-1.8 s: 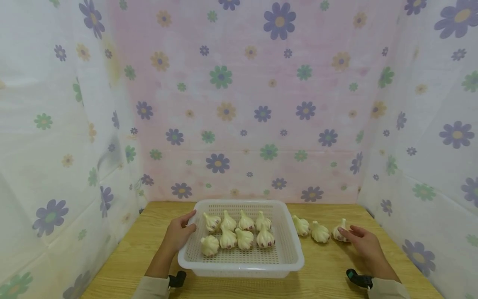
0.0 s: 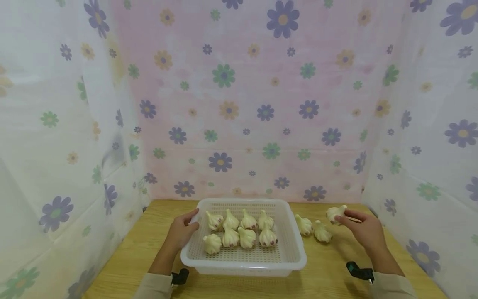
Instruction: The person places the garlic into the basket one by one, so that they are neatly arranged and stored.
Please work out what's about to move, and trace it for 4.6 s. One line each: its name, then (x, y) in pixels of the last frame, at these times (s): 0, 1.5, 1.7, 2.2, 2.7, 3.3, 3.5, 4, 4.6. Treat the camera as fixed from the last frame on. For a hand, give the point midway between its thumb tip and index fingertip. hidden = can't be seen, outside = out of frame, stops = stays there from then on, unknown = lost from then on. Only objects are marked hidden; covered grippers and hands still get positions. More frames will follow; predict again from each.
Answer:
white garlic bulb: (335, 215) (273, 210) (268, 212) (248, 224) (234, 243) (221, 252) (222, 253) (216, 254) (209, 254)
right hand: (345, 213) (281, 208) (276, 211) (255, 222) (239, 239) (227, 251) (225, 254) (222, 255) (216, 255)

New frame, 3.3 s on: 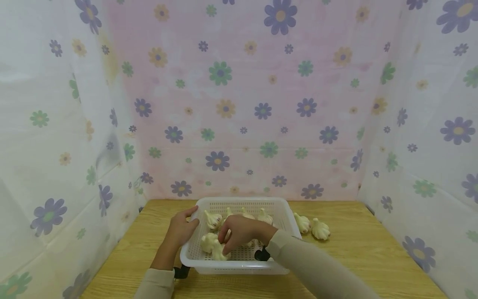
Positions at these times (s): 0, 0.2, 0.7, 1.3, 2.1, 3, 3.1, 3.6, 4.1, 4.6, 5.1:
white garlic bulb: (220, 252) (220, 253) (214, 254) (208, 254) stops
right hand: (225, 251) (224, 254) (221, 255) (214, 255) (213, 250) (220, 237) (222, 235) (241, 224) (260, 216) (288, 210) (310, 206)

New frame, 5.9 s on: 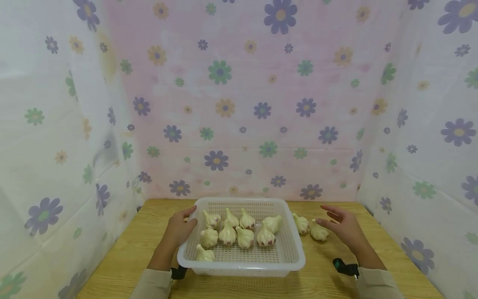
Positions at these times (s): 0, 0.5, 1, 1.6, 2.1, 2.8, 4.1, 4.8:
white garlic bulb: (319, 231) (319, 231) (318, 230) (319, 230) (321, 227) (323, 218) (293, 210) (272, 215)
right hand: (324, 212) (325, 223) (323, 228) (323, 229) (327, 226) (330, 217) (299, 209) (277, 216)

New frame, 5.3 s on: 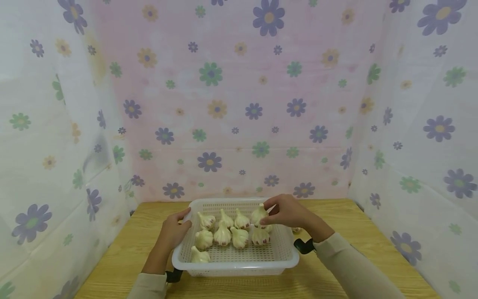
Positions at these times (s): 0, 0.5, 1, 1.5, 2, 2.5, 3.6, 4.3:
white garlic bulb: (259, 216) (243, 223) (235, 238) (227, 247) (222, 253) stops
right hand: (264, 218) (253, 227) (246, 239) (238, 244) (234, 247) (230, 253) (225, 249) (240, 225)

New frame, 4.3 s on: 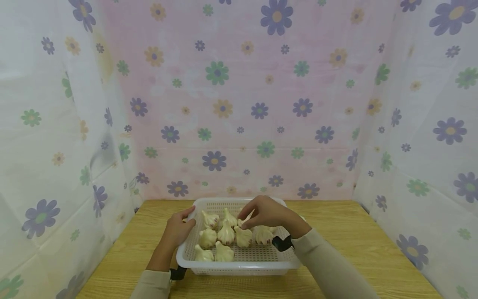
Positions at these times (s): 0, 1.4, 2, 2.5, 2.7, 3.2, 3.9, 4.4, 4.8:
white garlic bulb: (299, 222) (299, 222) (299, 222) (299, 221) (299, 221) (300, 218) (303, 204) (296, 201) (290, 203)
right hand: (245, 225) (304, 203) (307, 216) (304, 221) (304, 222) (306, 219) (311, 205) (306, 202) (299, 204)

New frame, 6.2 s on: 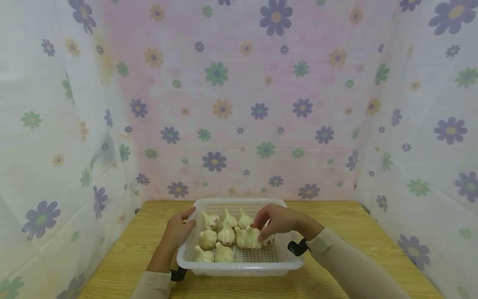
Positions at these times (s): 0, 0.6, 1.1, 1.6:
white garlic bulb: (253, 238) (248, 252) (244, 254) hidden
right hand: (261, 236) (256, 249) (254, 253) unknown

